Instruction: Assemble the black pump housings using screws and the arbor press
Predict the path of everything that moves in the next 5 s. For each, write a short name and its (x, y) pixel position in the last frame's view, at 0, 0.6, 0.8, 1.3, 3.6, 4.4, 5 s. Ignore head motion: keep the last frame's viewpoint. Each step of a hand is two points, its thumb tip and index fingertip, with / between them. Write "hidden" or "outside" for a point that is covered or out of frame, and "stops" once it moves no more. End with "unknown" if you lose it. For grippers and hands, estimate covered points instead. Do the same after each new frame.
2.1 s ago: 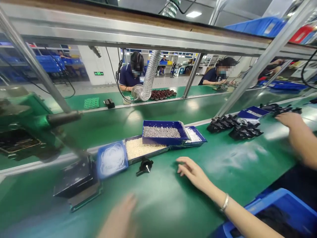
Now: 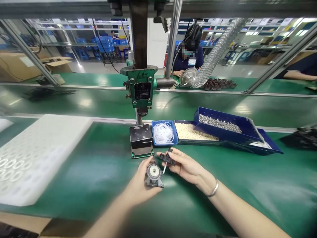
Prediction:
black pump cover with spout and white shaft: (167, 159) (156, 160) (154, 162) (154, 172) (141, 128) (140, 127) (157, 176)
black pump housing base with white rotor: (154, 176) (154, 175) (154, 176) (150, 180) (139, 135) (140, 136) (158, 187)
arbor press lever with red knob: (173, 36) (173, 36) (173, 36) (173, 36) (177, 94) (196, 109) outside
left hand: (158, 188)/(152, 157) (160, 187)/(148, 156) (160, 187)/(148, 156) (160, 189)/(155, 166) (146, 137)/(139, 123) (145, 137)/(137, 122) (161, 192)/(153, 172)
right hand: (168, 154)/(171, 154) (156, 155)/(161, 156) (153, 162)/(156, 159) (151, 172)/(159, 172) unknown

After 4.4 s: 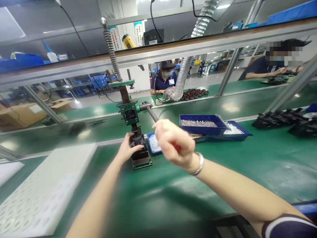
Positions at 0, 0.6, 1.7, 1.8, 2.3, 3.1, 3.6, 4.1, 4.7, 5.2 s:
black pump cover with spout and white shaft: (137, 139) (159, 177) (161, 176) (161, 176) (161, 176) (161, 176) (161, 176) (161, 176) (168, 175) (182, 172)
black pump housing base with white rotor: (138, 145) (160, 185) (163, 183) (163, 183) (163, 183) (163, 183) (163, 183) (163, 183) (169, 184) (184, 180)
arbor press lever with red knob: (154, 117) (141, 69) (141, 75) stops
small silver screw: hidden hidden hidden hidden hidden hidden (187, 137) (167, 170) (173, 171) (186, 166)
left hand: (142, 145)/(135, 136) (164, 189)/(155, 174) (139, 156)/(131, 147) (139, 156)/(131, 146) (139, 156)/(131, 146) (139, 151)/(133, 138) (138, 153)/(134, 141) (158, 186)/(156, 164) (171, 188)/(169, 170) (184, 182)/(183, 165)
right hand: (159, 144)/(162, 151) (139, 88)/(138, 79) (198, 126)/(199, 127) (198, 126)/(199, 127) (196, 126)/(197, 127) (199, 120)/(200, 122) (187, 137)/(189, 141) (171, 172)/(172, 174) (173, 169)/(174, 172) (187, 164)/(184, 167)

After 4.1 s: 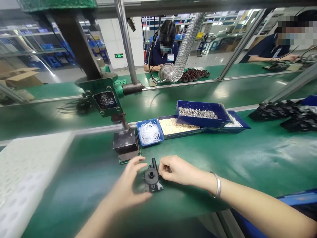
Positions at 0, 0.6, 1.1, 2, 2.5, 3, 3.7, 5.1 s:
black pump cover with spout and white shaft: (152, 175) (159, 174) (175, 170) (175, 169) (175, 168) (168, 170) (170, 170) (174, 168)
black pump housing base with white rotor: (154, 186) (160, 184) (176, 180) (177, 177) (177, 177) (168, 179) (172, 179) (175, 178)
small silver screw: (158, 171) (165, 172) (180, 165) hidden hidden hidden hidden hidden
pinch of small silver screws: hidden hidden hidden hidden (198, 108) (166, 167) hidden hidden
left hand: (147, 189)/(146, 164) (162, 187)/(161, 168) (176, 180)/(177, 163) (171, 178)/(176, 163) (173, 180)/(175, 162) (175, 181)/(165, 154) (177, 182)/(166, 154) (171, 161)/(166, 149)
right hand: (163, 173)/(164, 175) (166, 172)/(166, 171) (182, 164)/(178, 165) (189, 112)/(194, 114) (195, 104)/(197, 108) (170, 169)/(168, 171) (172, 159)/(167, 151) unknown

